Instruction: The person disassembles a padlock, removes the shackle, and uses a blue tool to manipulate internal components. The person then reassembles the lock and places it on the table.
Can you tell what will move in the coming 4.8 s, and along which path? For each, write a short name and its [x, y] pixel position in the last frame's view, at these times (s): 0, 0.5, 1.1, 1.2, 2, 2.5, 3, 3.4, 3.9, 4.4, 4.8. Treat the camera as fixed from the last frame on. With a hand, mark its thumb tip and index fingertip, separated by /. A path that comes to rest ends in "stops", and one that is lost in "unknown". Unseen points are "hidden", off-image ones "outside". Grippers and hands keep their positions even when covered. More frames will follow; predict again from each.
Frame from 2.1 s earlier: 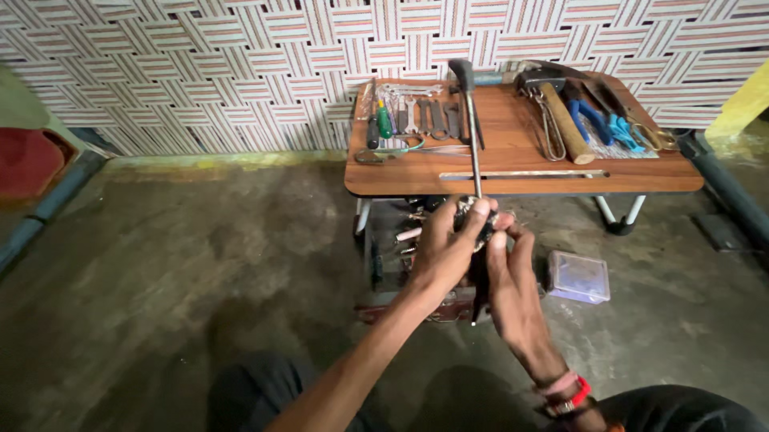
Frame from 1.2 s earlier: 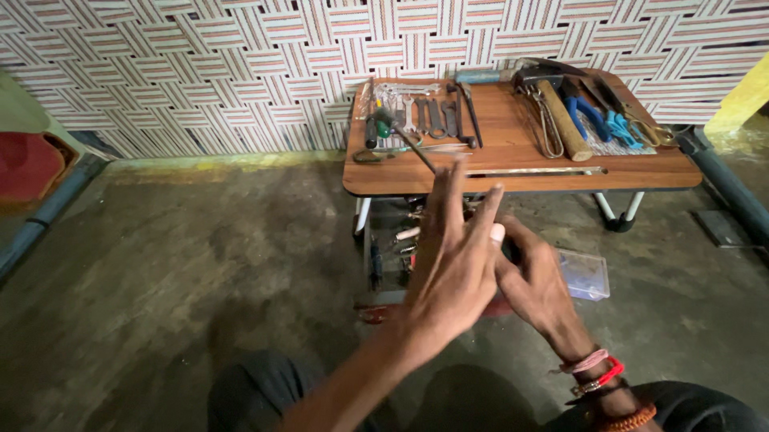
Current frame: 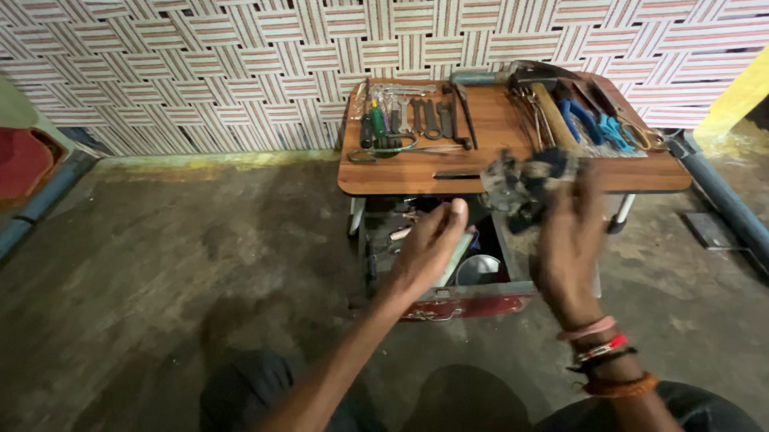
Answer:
long metal lever tool with black knob: [505, 186] [495, 174] [491, 166] [491, 174] [487, 189] [480, 190] [467, 201] [460, 258] [461, 251] [456, 251] hidden
black and white patterned rag: [547, 180] [527, 142] [518, 138] [516, 146] [510, 143] [513, 149] [488, 152] [487, 162] [486, 171] [484, 190] [500, 184]
left hand: [461, 205]/[454, 236] [471, 203]/[477, 188] [464, 191]/[472, 170] [470, 196]/[485, 190] [496, 219]/[484, 190] [484, 222]/[462, 191] [488, 228]/[471, 200] [462, 113]/[471, 101] [454, 112]/[482, 118] [459, 108]/[484, 112] [473, 115]/[479, 127]
right hand: [568, 172]/[586, 149] [548, 149]/[518, 139] [524, 153]/[497, 146] [521, 160]/[495, 156] [532, 151]/[490, 163] [515, 158]/[512, 148] [488, 160]/[482, 158] [482, 178]/[474, 146] [480, 180]/[492, 123] [481, 193]/[484, 153] [489, 192]/[485, 177]

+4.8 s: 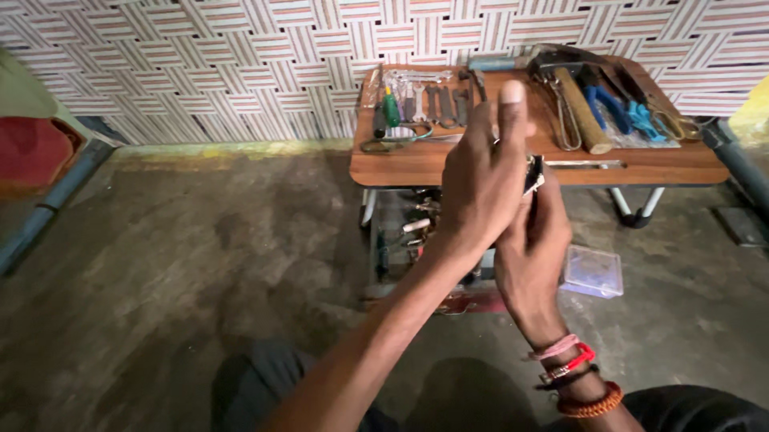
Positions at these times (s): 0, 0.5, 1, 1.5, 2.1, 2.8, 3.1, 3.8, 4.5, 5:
long metal lever tool with black knob: hidden hidden hidden [477, 264] [471, 266] [473, 256] [475, 258] [487, 221] [473, 257] [475, 252]
black and white patterned rag: [533, 175] [509, 219] [501, 233] [493, 247] [486, 258] [492, 233] [492, 234] [530, 210] [546, 155] [546, 145]
left hand: [508, 98]/[511, 112] [509, 87]/[505, 106] [530, 94]/[493, 102] [547, 114]/[522, 125] [543, 130]/[512, 132] [585, 147]/[500, 180] [584, 147]/[517, 187] [516, 101]/[543, 164] [538, 97]/[532, 170] [531, 104]/[531, 173]
right hand: [520, 184]/[517, 167] [495, 222]/[500, 206] [483, 239]/[486, 227] [497, 229]/[494, 212] [499, 229]/[495, 208] [489, 231]/[491, 204] [492, 232]/[488, 212] [528, 210]/[536, 176] [524, 172]/[568, 104] [544, 157]/[548, 146]

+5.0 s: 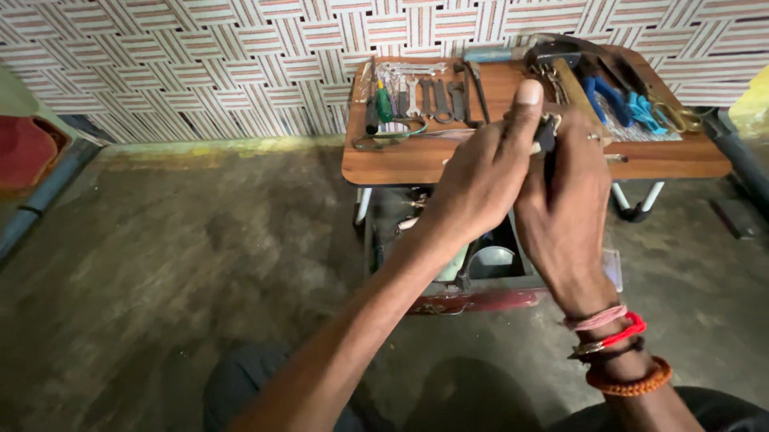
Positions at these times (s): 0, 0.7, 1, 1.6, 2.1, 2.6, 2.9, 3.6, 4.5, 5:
long metal lever tool with black knob: [473, 251] [476, 245] [498, 227] [488, 265] [489, 242] [483, 222] [474, 246] hidden [478, 241] [486, 233]
black and white patterned rag: [546, 138] [569, 177] [601, 97] [568, 127] [550, 167] [480, 253] [492, 212] [482, 262] [486, 237] [472, 278]
left hand: [530, 95]/[529, 167] [548, 96]/[555, 92] [574, 101]/[547, 70] [533, 93]/[551, 140] [523, 101]/[530, 133] [487, 97]/[503, 97] [493, 94]/[506, 104] [527, 96]/[535, 98] [513, 95]/[523, 104] [528, 100]/[535, 103]
right hand: [543, 151]/[547, 139] [583, 112]/[565, 134] [618, 70]/[588, 74] [557, 139]/[540, 128] [568, 164]/[554, 147] [495, 246]/[492, 221] [495, 218]/[485, 198] [490, 242]/[488, 232] [491, 239]/[475, 217] [476, 279]/[462, 267]

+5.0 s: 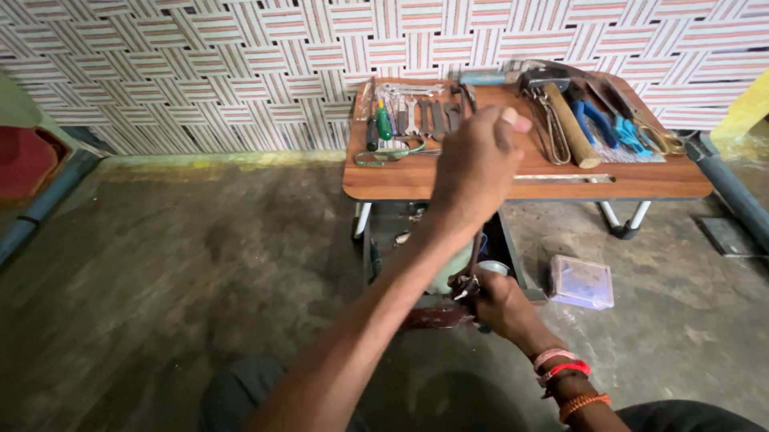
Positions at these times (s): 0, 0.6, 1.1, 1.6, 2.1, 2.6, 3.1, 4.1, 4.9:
long metal lever tool with black knob: [477, 246] [477, 222] [471, 226] [468, 224] [465, 223] [463, 254] [484, 218] stops
black and white patterned rag: [464, 290] [469, 260] [497, 220] [488, 205] [504, 229] [531, 194] [488, 267] [464, 293] [462, 289]
left hand: [515, 123]/[521, 126] [500, 106]/[515, 119] [488, 110]/[495, 125] [496, 110]/[502, 133] [481, 120]/[479, 140] [529, 121]/[512, 146] [518, 113]/[505, 136] [531, 120]/[499, 170] [542, 127]/[499, 150]
right hand: [468, 292]/[454, 279] [476, 262]/[459, 237] [525, 223]/[518, 203] [472, 207]/[472, 193] [525, 204]/[498, 219] [508, 197]/[490, 195] [486, 280]/[480, 235] [473, 294]/[468, 265] [459, 279]/[467, 265]

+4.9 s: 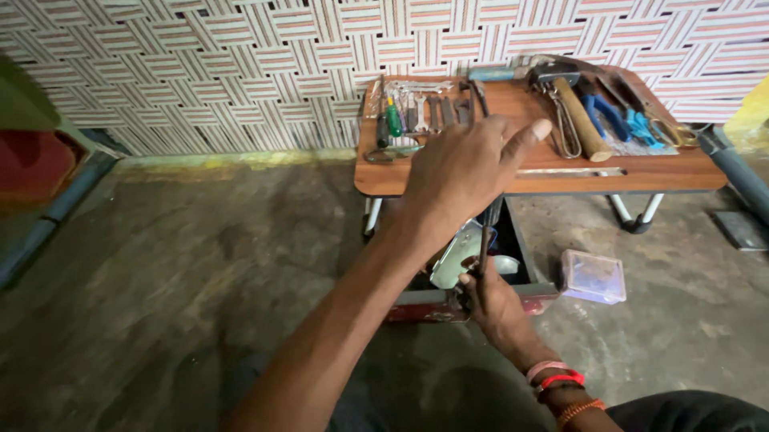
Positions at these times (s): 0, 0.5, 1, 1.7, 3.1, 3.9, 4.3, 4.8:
long metal lever tool with black knob: [489, 222] [481, 224] [513, 229] [474, 208] [461, 208] [470, 203] [489, 190] [503, 186]
black and white patterned rag: [466, 288] [484, 295] [524, 186] [469, 252] [461, 252] [473, 259] [483, 255] [468, 292]
left hand: [544, 129]/[502, 151] [500, 159]/[499, 151] [464, 276]/[471, 245] [477, 172]/[476, 143] [472, 179]/[454, 155] [498, 195]/[485, 163] [507, 195]/[492, 162] [522, 196]/[500, 172]
right hand: [463, 279]/[472, 265] [514, 247]/[471, 279] [550, 150]/[542, 151] [469, 218]/[466, 209] [464, 226]/[462, 201] [479, 241]/[464, 222] [478, 226]/[468, 219] [471, 268]/[474, 259]

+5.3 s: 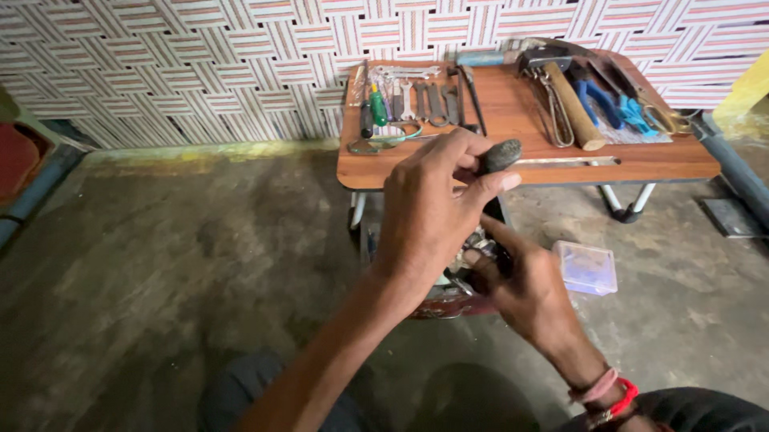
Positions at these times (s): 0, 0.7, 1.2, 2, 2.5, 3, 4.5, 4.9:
long metal lever tool with black knob: [490, 166] [475, 188] [470, 201] [466, 289] [464, 288] hidden hidden [410, 242]
black and white patterned rag: [478, 254] [497, 137] [488, 135] [528, 177] [524, 157] hidden [441, 279] [499, 233]
left hand: [512, 176]/[487, 152] [492, 178]/[483, 165] [489, 179]/[479, 169] [504, 173]/[522, 120] [548, 148]/[555, 127] [577, 139]/[553, 159] [545, 145]/[521, 141] [396, 184]/[371, 192]
right hand: [470, 255]/[471, 220] [489, 149]/[517, 142] [469, 127]/[491, 142] [612, 131]/[561, 139] [485, 178]/[505, 150] [454, 225]/[466, 203] [461, 221]/[451, 210] [529, 187]/[508, 220]

